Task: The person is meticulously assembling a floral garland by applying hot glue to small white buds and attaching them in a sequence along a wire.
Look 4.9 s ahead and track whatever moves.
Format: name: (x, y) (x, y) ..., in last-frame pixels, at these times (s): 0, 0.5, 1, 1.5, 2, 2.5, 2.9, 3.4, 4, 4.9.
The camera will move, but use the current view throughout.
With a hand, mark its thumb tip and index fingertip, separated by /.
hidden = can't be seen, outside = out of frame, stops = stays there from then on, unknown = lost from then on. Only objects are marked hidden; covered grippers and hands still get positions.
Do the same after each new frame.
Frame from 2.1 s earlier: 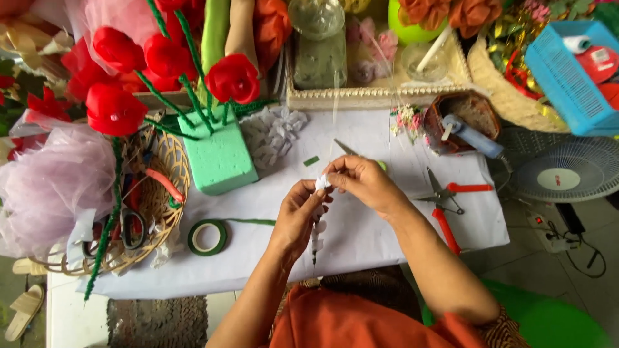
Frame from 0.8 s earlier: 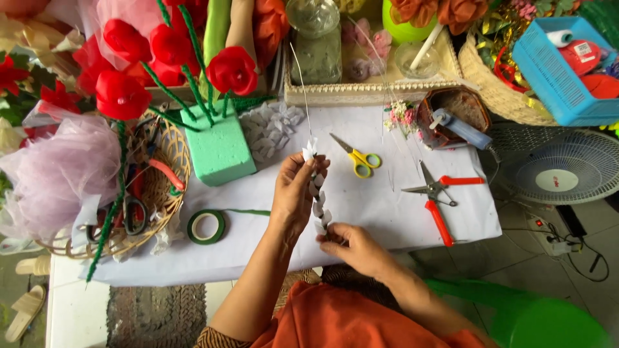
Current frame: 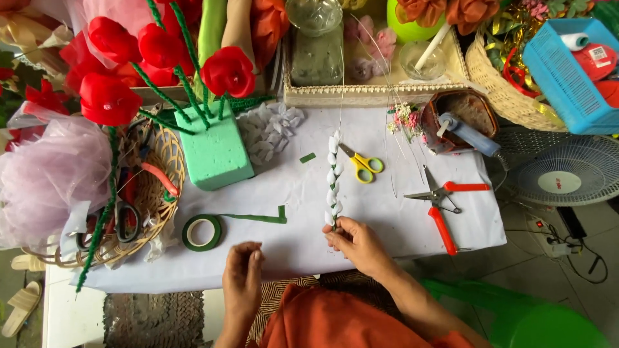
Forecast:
yellow-handled scissors: (360, 162) (360, 162) (357, 160) (361, 198) (374, 217) stops
small green tape piece: (281, 213) (281, 213) (281, 213) (281, 213) (281, 213) (279, 204) (287, 180) (300, 155) (306, 158) (322, 149)
small green tape piece: (308, 158) (308, 158) (308, 158) (308, 158) (308, 158) (308, 158) (308, 158) (311, 155) (316, 151) (337, 149)
left hand: (256, 255)/(258, 250) (249, 306)/(251, 295) (255, 332)/(247, 322) (286, 246)/(270, 217) (282, 251)/(269, 221) (277, 253)/(266, 225) (283, 244)/(270, 217) (282, 235)/(271, 214) (303, 222)/(296, 203) (318, 175)/(322, 152)
right hand: (329, 235)/(327, 236) (327, 227)/(327, 219) (356, 179)/(356, 169) (352, 224)/(360, 196) (318, 226)/(302, 216) (302, 214)/(287, 201) (303, 185)/(293, 176) (323, 159)/(304, 151) (332, 163)/(323, 158) (349, 161)/(340, 154)

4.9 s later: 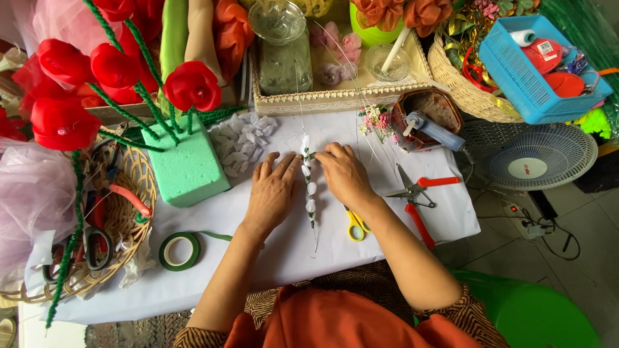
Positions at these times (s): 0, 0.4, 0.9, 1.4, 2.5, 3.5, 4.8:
small green tape piece: (297, 157) (295, 167) (287, 167) (279, 166) stops
small green tape piece: (313, 155) (318, 160) (324, 160) (327, 162) (322, 162) (326, 170) (329, 167)
left hand: (296, 183)/(299, 159) (295, 190)/(291, 171) (295, 195)/(285, 171) (290, 197)/(282, 174) (264, 241)/(260, 229) stops
right hand: (326, 166)/(317, 159) (332, 163)/(324, 159) (334, 161)/(333, 160) (345, 185)/(347, 183) (331, 178)/(320, 164) (339, 175)/(328, 167) (433, 151)/(438, 118)

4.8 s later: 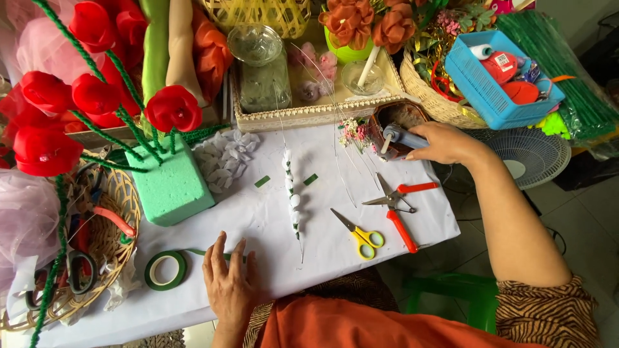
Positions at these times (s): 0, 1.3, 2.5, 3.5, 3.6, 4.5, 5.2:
blue-grey hot glue gun: (406, 138) (342, 186) (340, 189) (341, 187) (342, 187) (336, 190) (345, 186)
right hand: (408, 158)/(412, 127) (339, 202)/(345, 199) (335, 205)/(339, 197) (340, 203)/(343, 198) (339, 203)/(341, 197) (334, 206)/(338, 198) (342, 202)/(346, 197)

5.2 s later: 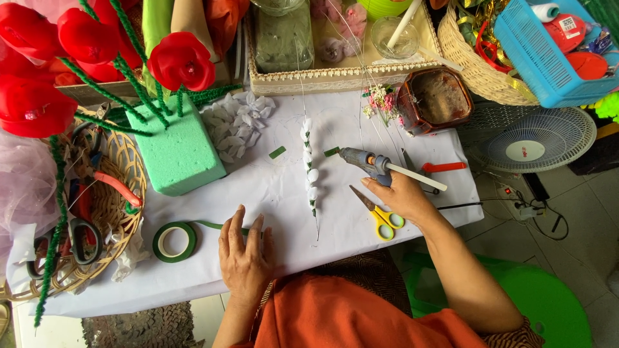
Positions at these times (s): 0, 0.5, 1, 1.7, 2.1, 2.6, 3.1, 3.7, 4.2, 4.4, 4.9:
right hand: (364, 180)/(368, 174) (367, 180)/(371, 174) (369, 181)/(370, 180) (376, 178)/(379, 168) (369, 175)/(375, 168) (366, 176)/(371, 169) (363, 178)/(369, 175) (371, 177)/(377, 169) (361, 179)/(368, 174) stops

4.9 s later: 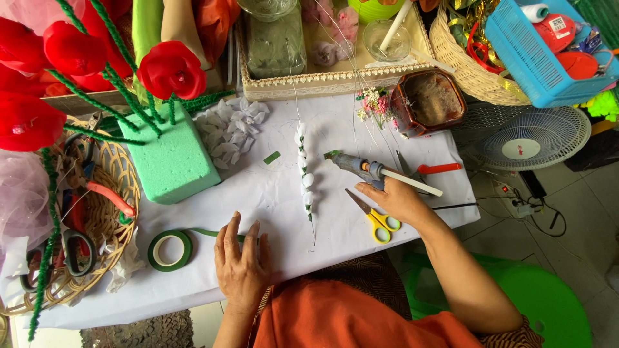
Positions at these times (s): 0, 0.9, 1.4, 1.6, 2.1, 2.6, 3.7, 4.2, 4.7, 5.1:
small green tape piece: (333, 154) (333, 154) (335, 154) (336, 151) (336, 151) (338, 155) (328, 163) (327, 161) (321, 165) (310, 173)
blue-grey hot glue gun: (360, 167) (356, 168) (366, 168) (369, 165) (369, 166) (373, 165) (378, 171) (373, 172) (374, 166) (385, 156)
left hand: (261, 234)/(256, 224) (261, 234)/(256, 224) (261, 235)/(256, 224) (260, 234)/(256, 224) (261, 234)/(256, 224) (261, 235)/(252, 221) (328, 167)/(328, 166) (325, 165)/(326, 166) (316, 173)/(318, 175) (304, 180)/(304, 181)
right hand: (357, 185)/(359, 176) (355, 184)/(359, 175) (363, 185)/(371, 183) (365, 181)/(368, 171) (365, 183)/(370, 176) (370, 184)/(373, 172) (373, 192)/(374, 192) (370, 191)/(373, 193) (368, 184)/(370, 187) (376, 182)/(383, 169)

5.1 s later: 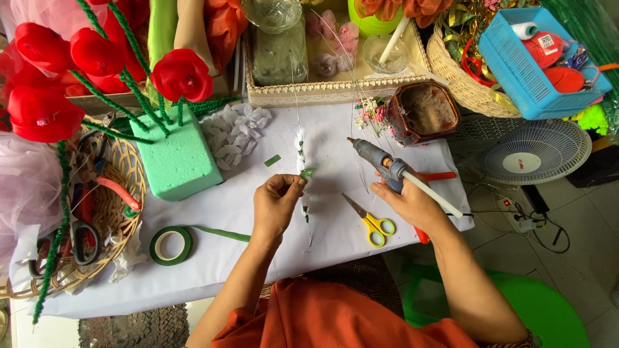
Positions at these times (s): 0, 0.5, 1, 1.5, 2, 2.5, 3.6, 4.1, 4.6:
wire garland of white buds: (303, 169) (303, 169) (303, 169) (303, 169) (303, 169) (303, 169) (285, 176) (282, 181) (285, 184)
small green tape piece: (308, 173) (274, 186) (267, 177) (264, 177) (264, 182) (270, 136) (311, 120) stops
blue-grey hot glue gun: (381, 160) (451, 118) (433, 124) stops
small white fabric bud: hidden hidden hidden hidden hidden (294, 89) (303, 39) (303, 36) (305, 42)
left hand: (303, 182)/(304, 183) (269, 195)/(271, 195) (262, 186)/(265, 187) (260, 187)/(262, 188) (259, 191)/(260, 192) (269, 142)/(271, 143) (308, 126)/(310, 126) (308, 128)/(310, 129) (309, 129)/(310, 132)
right hand: (372, 186)/(380, 173) (445, 136)/(456, 130) (433, 138)/(436, 111) (358, 147)/(352, 140) (242, 146)/(237, 140) (293, 86)/(297, 83) (306, 34)/(302, 34) (306, 33)/(302, 33) (307, 37)/(304, 39)

